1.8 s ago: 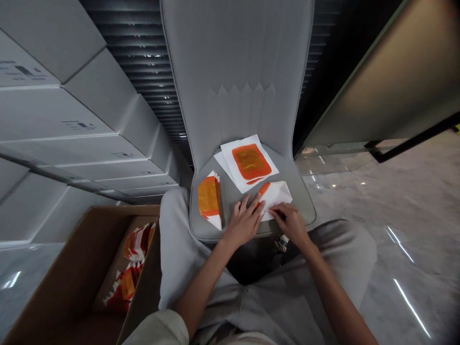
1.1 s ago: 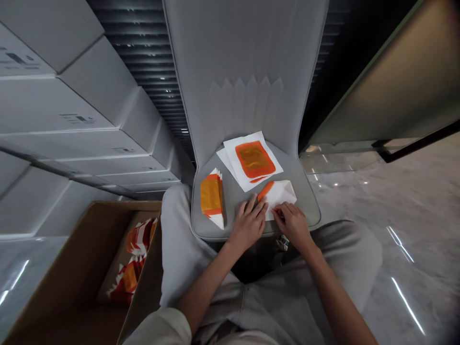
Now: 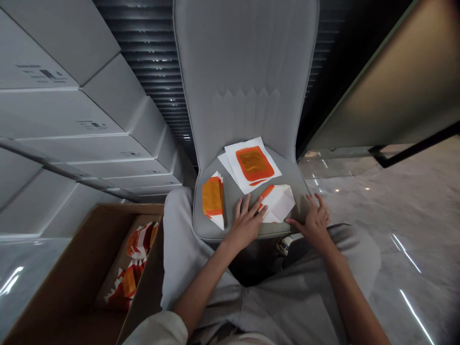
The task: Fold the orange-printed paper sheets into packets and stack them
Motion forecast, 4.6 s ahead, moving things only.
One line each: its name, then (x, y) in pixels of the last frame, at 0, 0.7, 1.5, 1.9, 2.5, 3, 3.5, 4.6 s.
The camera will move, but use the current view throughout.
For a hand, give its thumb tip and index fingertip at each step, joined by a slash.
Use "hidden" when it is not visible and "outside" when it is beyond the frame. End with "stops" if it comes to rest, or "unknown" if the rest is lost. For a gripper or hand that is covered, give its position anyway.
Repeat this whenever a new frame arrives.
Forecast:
orange-printed paper sheet folded into a packet: (277, 203) (277, 215) (276, 211) (275, 211) (273, 208) (278, 208) (272, 208) (271, 210)
left hand: (259, 221)/(268, 207) (264, 231)/(268, 219) (259, 218)/(263, 218) (259, 212)/(257, 213) (256, 209)/(253, 210) (279, 224)/(279, 205) (278, 233)/(268, 200) (272, 235)/(243, 206)
right hand: (287, 218)/(308, 195) (300, 222)/(289, 210) (297, 218)/(292, 216) (282, 215)/(290, 215) (282, 209)/(291, 212) (284, 206)/(299, 203) (272, 215)/(273, 196) (280, 225)/(293, 204)

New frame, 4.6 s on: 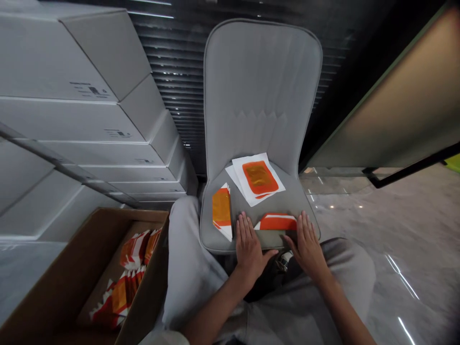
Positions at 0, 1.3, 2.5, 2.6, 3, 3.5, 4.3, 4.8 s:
left hand: (277, 248)/(250, 217) (262, 230)/(260, 231) (284, 242)/(281, 219) (288, 244)/(280, 218) (283, 247)/(271, 214) (273, 237)/(268, 216) (270, 225)/(275, 215) (280, 238)/(273, 212)
right hand: (285, 238)/(299, 218) (286, 231)/(287, 217) (287, 219)/(292, 214) (288, 218)/(292, 210) (275, 233)/(270, 216) (283, 232)/(286, 212) (292, 216)/(289, 210) (276, 227)/(275, 210)

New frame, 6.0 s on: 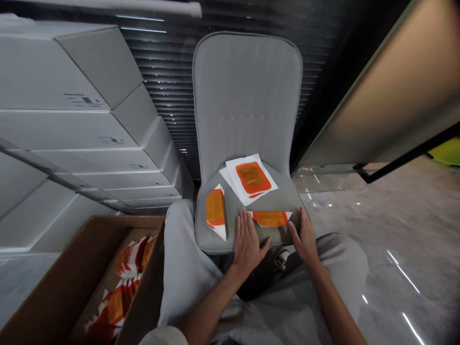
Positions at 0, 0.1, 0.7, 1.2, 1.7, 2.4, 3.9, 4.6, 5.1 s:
orange-printed paper sheet folded into a packet: (271, 218) (271, 218) (268, 218) (221, 213) (214, 213) stops
white paper sheet with orange square: (252, 177) (252, 177) (252, 177) (252, 177) (252, 177) (253, 177) (295, 218) (278, 226) (272, 222)
left hand: (269, 237)/(252, 213) (267, 237)/(252, 214) (241, 236)/(236, 221) (198, 215)/(200, 203) (207, 218)/(206, 203) (203, 219)/(200, 204) (273, 220)/(256, 203) (261, 244)/(277, 231) (264, 245)/(271, 237)
right hand: (290, 223)/(302, 207) (292, 222)/(302, 206) (274, 220)/(275, 216) (226, 207)/(234, 218) (218, 207)/(227, 215) (258, 194)/(258, 189) (309, 245)/(308, 236) (300, 256)/(290, 244) (299, 234)/(292, 232)

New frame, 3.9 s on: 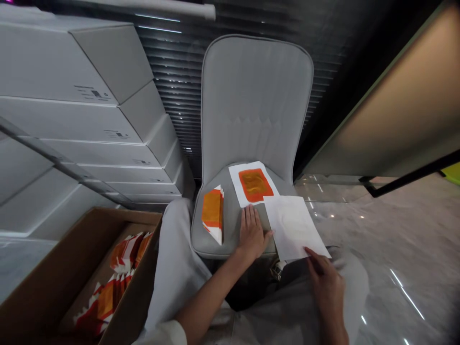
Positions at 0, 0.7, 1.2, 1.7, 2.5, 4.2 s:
white paper sheet with orange square: (295, 227) (276, 234) (270, 230) stops
left hand: (271, 228)/(255, 208) (257, 251)/(274, 240) (260, 253)/(268, 245) (257, 240)/(257, 239) (261, 241)/(255, 228) (249, 227)/(246, 239)
right hand: (307, 257)/(306, 248) (296, 268)/(287, 255) (297, 245)/(290, 242) (293, 231)/(288, 234) (288, 220)/(285, 219) unknown

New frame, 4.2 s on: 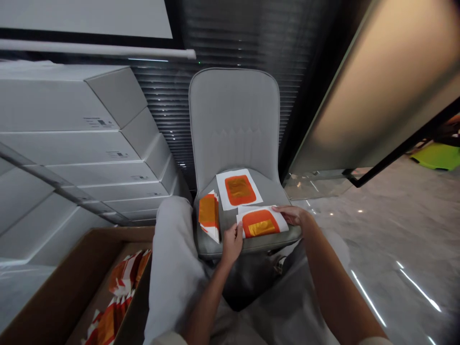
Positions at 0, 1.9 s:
left hand: (243, 223)/(242, 236) (246, 247)/(253, 236)

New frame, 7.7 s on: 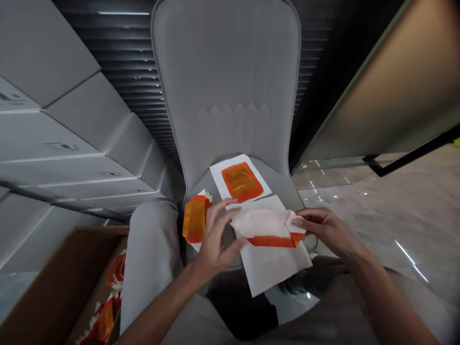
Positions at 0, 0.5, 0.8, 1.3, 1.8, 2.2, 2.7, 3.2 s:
loosely folded orange and white paper packet: (269, 228) (269, 239) (267, 238) (269, 234) (270, 238) (271, 237) (271, 243) (266, 244)
left hand: (249, 236)/(244, 211) (250, 233)/(253, 232) (248, 229)/(242, 249) (245, 224)/(244, 240) (251, 234)/(254, 226) (242, 244)/(255, 226) (234, 246)/(251, 232) (245, 228)/(249, 217)
right hand: (295, 221)/(291, 220) (289, 231)/(290, 238) (288, 231)/(293, 240) (294, 228)/(294, 236) (293, 227)/(285, 221) (297, 230)/(283, 224) (301, 236)/(287, 229) (291, 249)/(279, 234)

